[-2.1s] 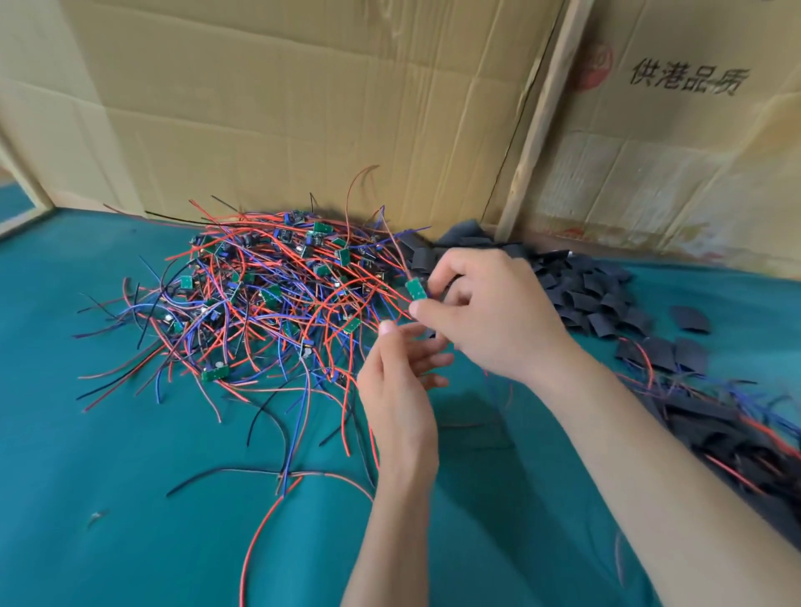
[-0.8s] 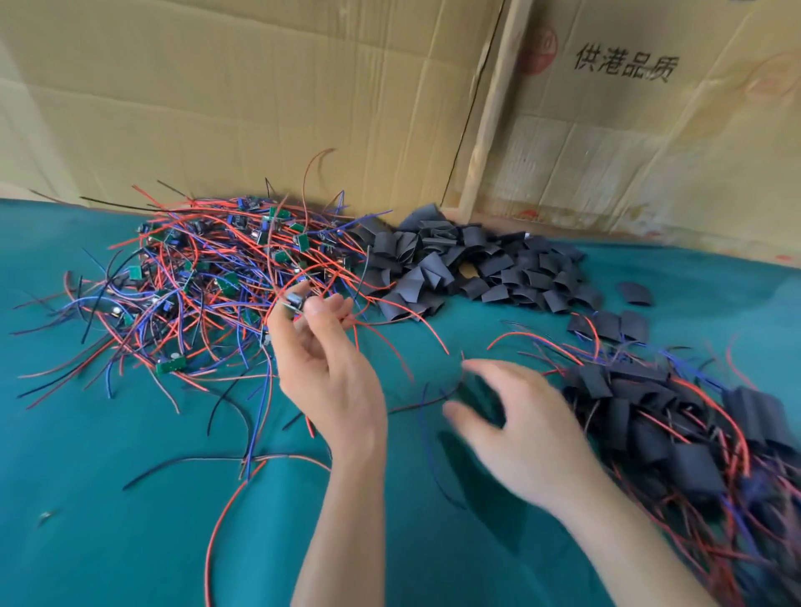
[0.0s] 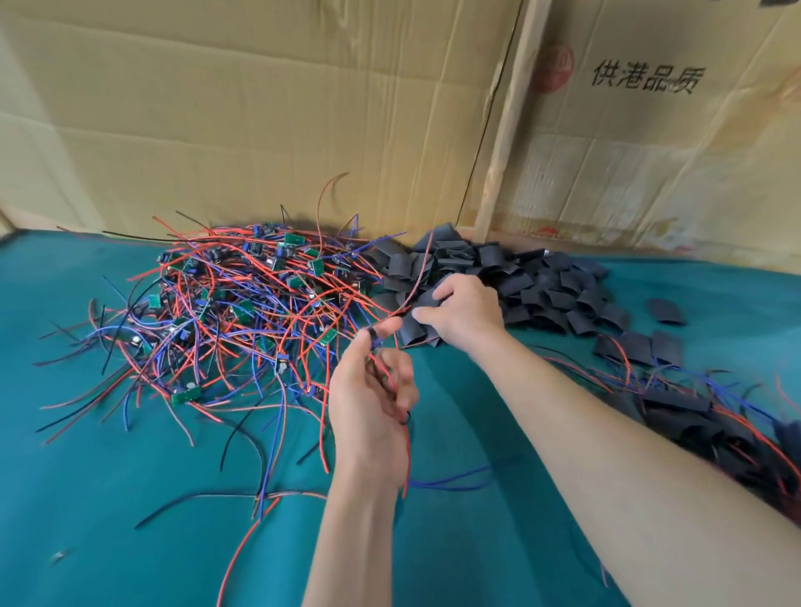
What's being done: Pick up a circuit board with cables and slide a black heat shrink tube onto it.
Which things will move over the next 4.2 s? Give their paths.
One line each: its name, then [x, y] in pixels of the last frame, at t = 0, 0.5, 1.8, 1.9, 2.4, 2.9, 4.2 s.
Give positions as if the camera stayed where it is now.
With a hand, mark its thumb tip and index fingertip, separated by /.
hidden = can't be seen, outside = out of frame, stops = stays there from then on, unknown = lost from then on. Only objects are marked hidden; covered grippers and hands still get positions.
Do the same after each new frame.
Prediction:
green circuit board with cables: [374, 335] [434, 367] [428, 362] [429, 363] [437, 364] [439, 365] [491, 379]
black heat shrink tube: [428, 304] [509, 378] [477, 378] [506, 370] [573, 310] [591, 310] [519, 356]
left hand: [365, 333]/[398, 327] [435, 357]/[466, 358] [440, 362]/[444, 365] [441, 363]/[443, 366] [447, 365]/[450, 370] [449, 368]/[450, 373] [483, 370]/[482, 365]
right hand: [414, 311]/[430, 299] [492, 394]/[484, 370] [456, 395]/[472, 371] [496, 374]/[509, 352] [569, 314]/[594, 295] [589, 312]/[616, 293] [533, 355]/[523, 331]

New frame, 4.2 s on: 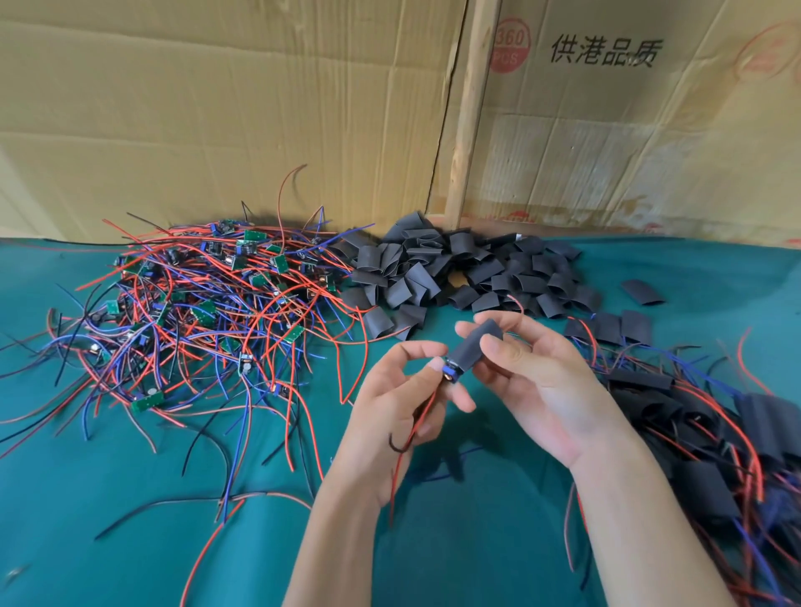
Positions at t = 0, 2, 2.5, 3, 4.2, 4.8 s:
green circuit board with cables: [293, 334] [294, 337] [308, 241] [377, 353] [385, 357] [398, 381]
black heat shrink tube: hidden hidden hidden hidden [410, 369] [488, 311]
right hand: [487, 343]/[479, 319] [296, 356]/[285, 326] [291, 249]/[314, 245] [379, 346]/[412, 362] [419, 366]/[400, 366] [481, 313]/[500, 295]

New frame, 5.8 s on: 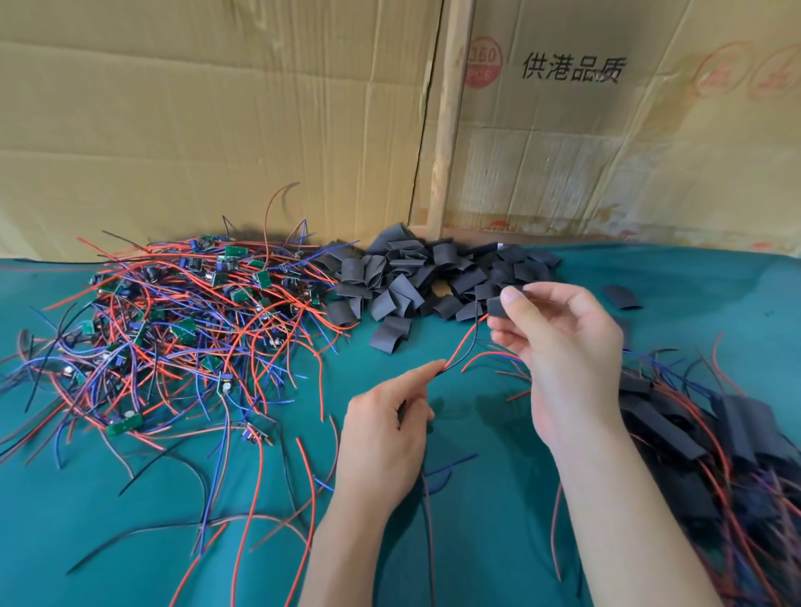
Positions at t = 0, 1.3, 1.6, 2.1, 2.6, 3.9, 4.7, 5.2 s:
green circuit board with cables: [405, 407] [408, 386] [409, 378] [420, 391] [420, 390] [439, 376] hidden hidden
black heat shrink tube: [503, 305] [428, 377] [434, 369] [442, 381] [441, 378] [444, 371] hidden hidden
left hand: [416, 398]/[448, 362] [410, 401]/[403, 335] [414, 392]/[394, 357] [425, 407]/[414, 342] [422, 406]/[413, 336] [427, 383]/[404, 356] [420, 397]/[428, 387] unknown
right hand: [509, 292]/[524, 292] [429, 370]/[446, 347] [432, 362]/[450, 343] [432, 363]/[452, 362] [435, 401]/[428, 364] [438, 383]/[430, 361] [535, 318]/[558, 317] [198, 403]/[225, 376]

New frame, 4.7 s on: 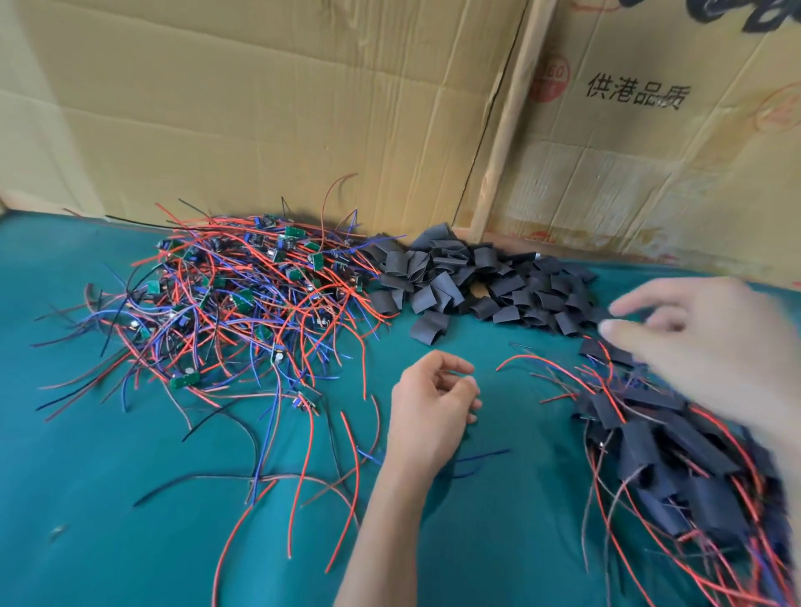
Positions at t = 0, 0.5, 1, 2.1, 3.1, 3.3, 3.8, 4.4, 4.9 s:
green circuit board with cables: [278, 358] [272, 358] [437, 303] [406, 357] [432, 369] [431, 376] [440, 378] [463, 379] [472, 377]
black heat shrink tube: hidden hidden [412, 328] [429, 323] [451, 365] [508, 331] [558, 305] [485, 345] [488, 357]
right hand: [591, 322]/[613, 324] [253, 367]/[277, 346] [425, 301]/[432, 299] [428, 329]/[438, 343] [446, 386]/[465, 384] [494, 351]/[518, 331] [548, 307]/[563, 300] [471, 356]/[491, 335] [474, 361]/[490, 353]

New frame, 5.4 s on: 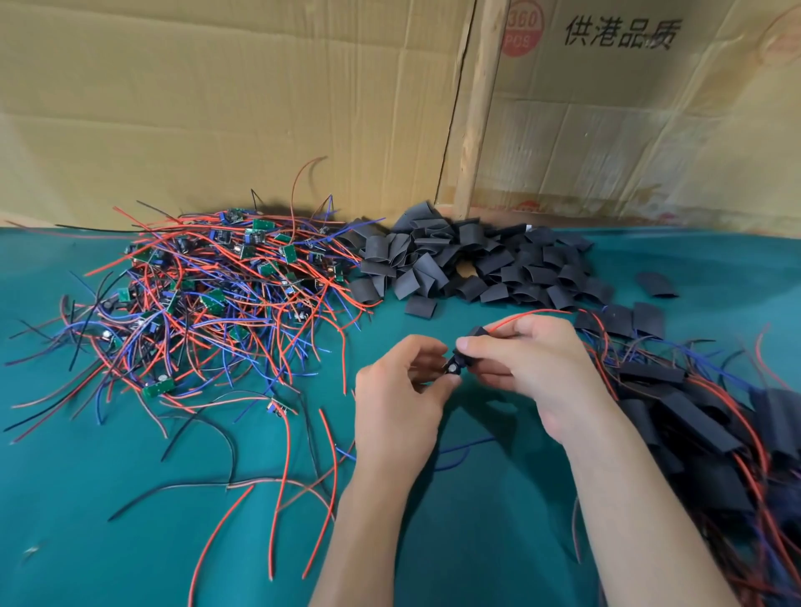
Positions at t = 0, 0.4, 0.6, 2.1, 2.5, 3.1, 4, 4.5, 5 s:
green circuit board with cables: [282, 402] [282, 402] [282, 402] [282, 402] [282, 402] [408, 306] [405, 357] [407, 368] [410, 370]
black heat shrink tube: [422, 307] [422, 307] [422, 307] [422, 307] [422, 307] [426, 308] [433, 310] [442, 367] [444, 347]
left hand: [455, 382]/[448, 355] [446, 384]/[453, 365] [446, 383]/[452, 361] [429, 363]/[438, 365] unknown

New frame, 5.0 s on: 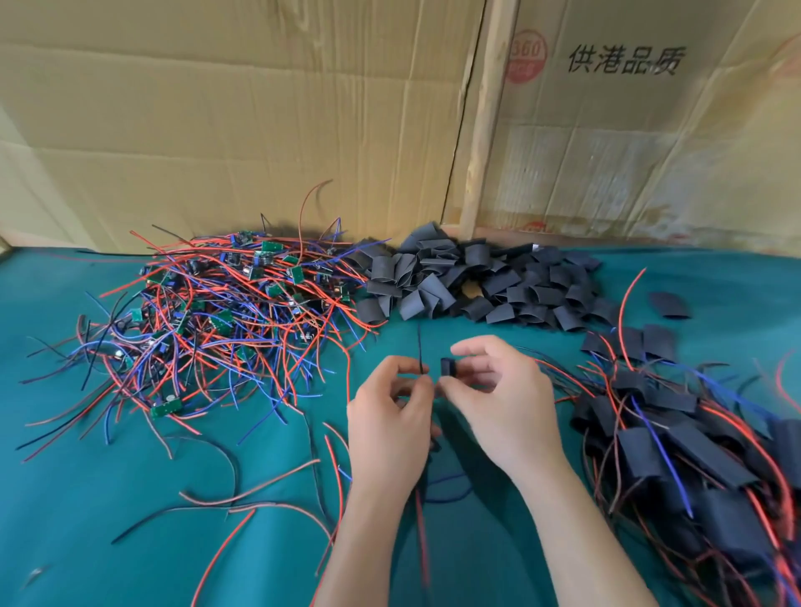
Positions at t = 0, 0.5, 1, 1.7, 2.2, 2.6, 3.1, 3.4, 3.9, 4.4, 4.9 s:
green circuit board with cables: [414, 390] [418, 394] [417, 397] [415, 396] [413, 396] [414, 396] [431, 397] [461, 392] [462, 386] stops
black heat shrink tube: [448, 368] [532, 326] [522, 324] [517, 325] [521, 323] [516, 324] [485, 342] [488, 353] [477, 369] stops
left hand: [419, 381]/[429, 380] [425, 377]/[435, 374] [426, 378]/[437, 377] [423, 379]/[435, 377] [421, 381]/[432, 378] [422, 380]/[433, 379] [451, 381]/[463, 378] [461, 396]/[469, 378] [467, 404]/[455, 365] [458, 398]/[462, 368] [449, 399]/[458, 377]
right hand: [438, 384]/[451, 356] [524, 330]/[543, 317] [515, 332]/[530, 316] [506, 334]/[529, 320] [512, 334]/[536, 319] [503, 336]/[528, 318] [479, 356]/[500, 326] [473, 367]/[495, 340] [465, 367]/[480, 355] [466, 354]/[482, 350] [466, 361]/[482, 361]

